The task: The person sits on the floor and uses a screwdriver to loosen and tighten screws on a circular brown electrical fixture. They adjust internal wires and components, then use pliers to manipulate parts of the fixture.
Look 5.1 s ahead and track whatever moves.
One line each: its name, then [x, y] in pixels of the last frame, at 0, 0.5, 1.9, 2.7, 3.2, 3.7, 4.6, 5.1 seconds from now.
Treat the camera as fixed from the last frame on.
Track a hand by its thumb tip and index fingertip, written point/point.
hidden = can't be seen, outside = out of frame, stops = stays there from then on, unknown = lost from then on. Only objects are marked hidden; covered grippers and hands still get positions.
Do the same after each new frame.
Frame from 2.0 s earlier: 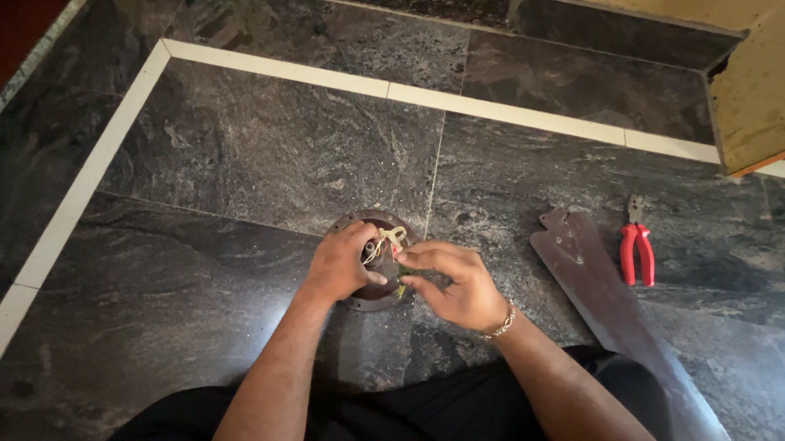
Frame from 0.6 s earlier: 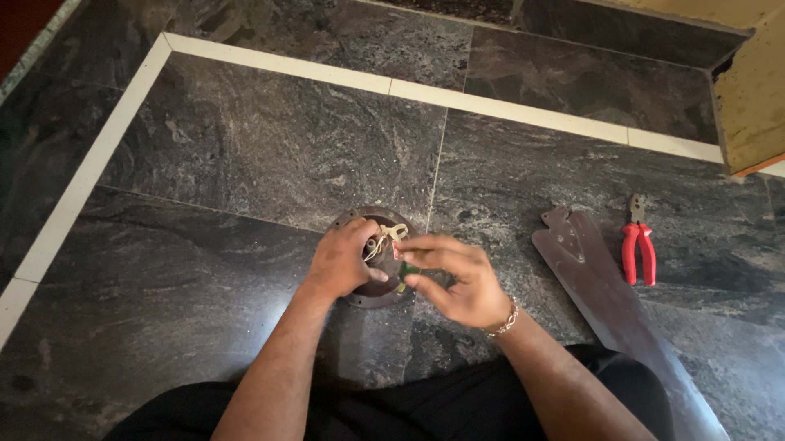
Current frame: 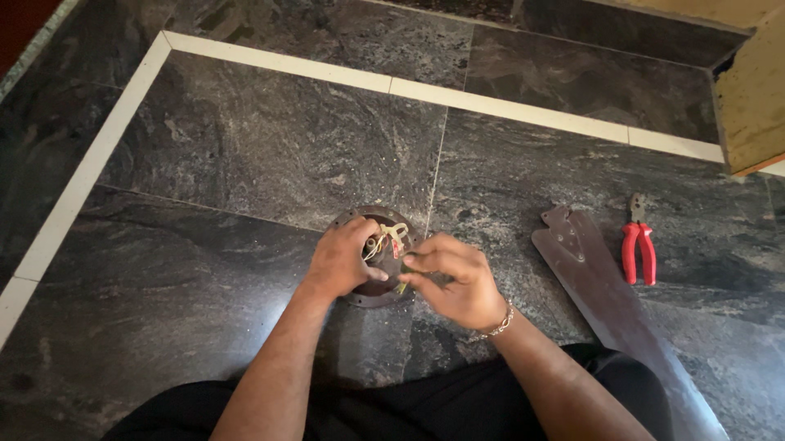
green and yellow screwdriver: [405, 278] [406, 275] [417, 283] [461, 258] [445, 317] stops
red-handled pliers: [638, 235] [638, 235] [638, 235] [638, 235] [638, 235] [634, 236] [451, 272] [436, 275]
left hand: [385, 281]/[376, 235] [386, 284]/[378, 224] [392, 306]/[371, 225] stops
right hand: [403, 280]/[407, 266] [410, 266]/[418, 251] [408, 273]/[410, 252] [462, 230]/[475, 200] [561, 209]/[584, 214] [612, 239]/[651, 234] [445, 245]/[445, 246] [427, 251]/[425, 249]

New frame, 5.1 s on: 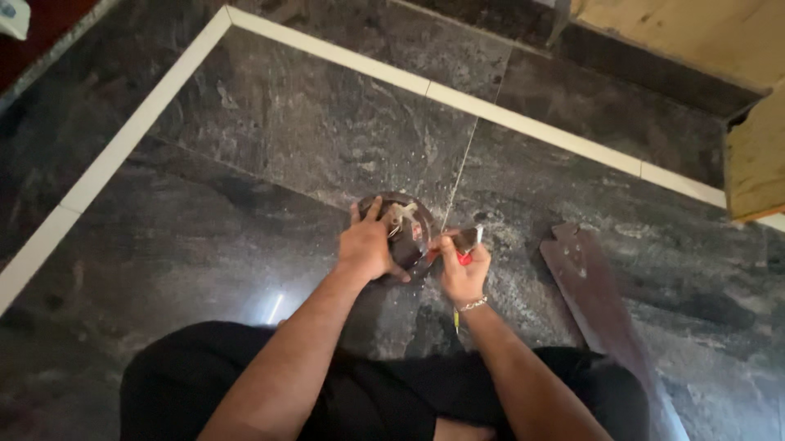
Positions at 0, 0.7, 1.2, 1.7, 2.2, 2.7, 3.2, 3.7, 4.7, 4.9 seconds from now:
red-handled pliers: [460, 249] [464, 240] [468, 232] [494, 231] [472, 243] [480, 235] [475, 237] [469, 237] [469, 238] [479, 239]
left hand: [401, 287]/[391, 204] [408, 278]/[386, 198] [402, 272]/[378, 191] [402, 277]/[373, 200] [402, 272]/[370, 198] [407, 274]/[361, 199] [395, 289]/[377, 198] [393, 282]/[377, 195] [394, 287]/[376, 206] [397, 288]/[370, 200]
right hand: [446, 238]/[444, 237] [450, 230]/[445, 232] [454, 223]/[450, 223] [472, 218]/[464, 217] [448, 229]/[445, 228] [463, 221]/[458, 220] [455, 224]/[449, 223] [447, 222]/[445, 222] [450, 222]/[447, 224] [457, 218]/[453, 218]

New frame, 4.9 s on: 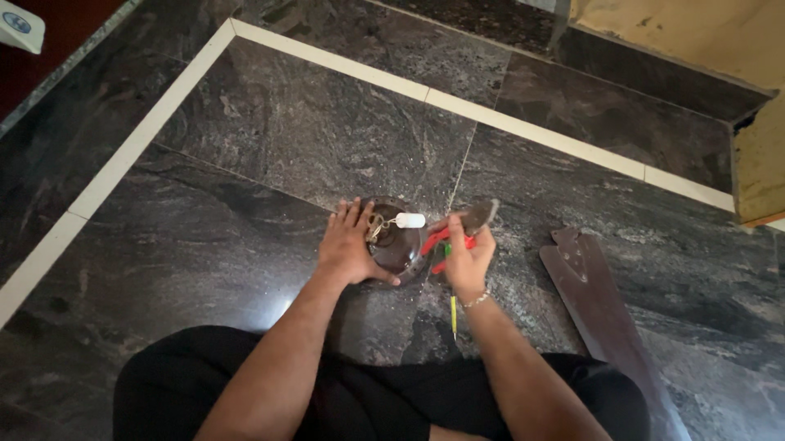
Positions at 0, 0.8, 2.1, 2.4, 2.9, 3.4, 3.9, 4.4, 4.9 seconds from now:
round brown fan motor housing with wires: [383, 240] [374, 233] [380, 245] [388, 234] [399, 230] [415, 221] [408, 228] [404, 228] [395, 245]
red-handled pliers: [461, 235] [463, 231] [438, 258] [452, 248] [463, 233] [468, 221] [467, 229] stops
left hand: [394, 288]/[366, 200] [395, 277]/[355, 202] [370, 223]/[351, 225] [377, 237]/[363, 208] [390, 253]/[378, 204] [406, 247]/[405, 200] [397, 251]/[412, 232] [395, 249]/[406, 240] [397, 278]/[414, 269]
right hand: [453, 216]/[449, 217] [459, 213]/[455, 217] [422, 256]/[429, 246] [433, 253]/[444, 235] [443, 244]/[450, 220] [459, 222]/[454, 203] [459, 237]/[458, 215] [458, 236]/[462, 214] [456, 235]/[453, 221]

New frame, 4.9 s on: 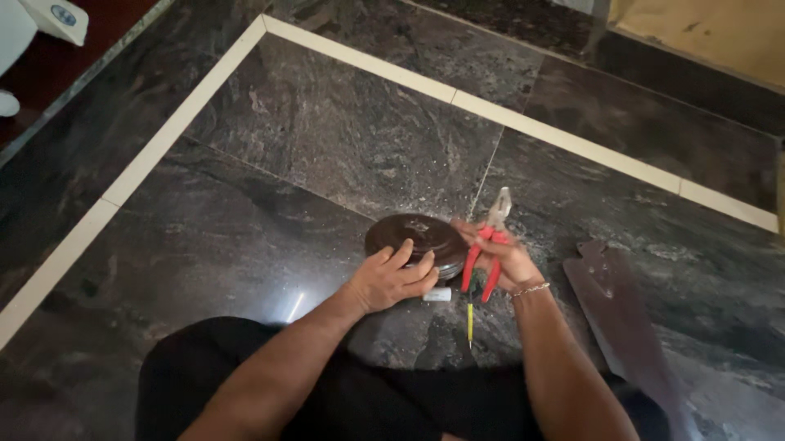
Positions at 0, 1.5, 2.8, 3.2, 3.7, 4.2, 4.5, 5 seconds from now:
round brown fan motor housing with wires: [417, 247] [422, 240] stops
red-handled pliers: [489, 238] [486, 246] [485, 192] [478, 175] [451, 189] [447, 182] [436, 196] [458, 186]
left hand: [418, 281]/[436, 273] [402, 237]/[399, 223] [409, 232]/[407, 216] [406, 233]/[405, 217] [406, 225]/[404, 211] [387, 206]/[400, 215] stops
right hand: [480, 241]/[477, 227] [474, 228]/[470, 229] [448, 175]/[459, 175] [454, 163]/[461, 164] [426, 176]/[437, 175] [417, 172]/[429, 170] [413, 185]/[425, 180] [433, 177]/[446, 169]

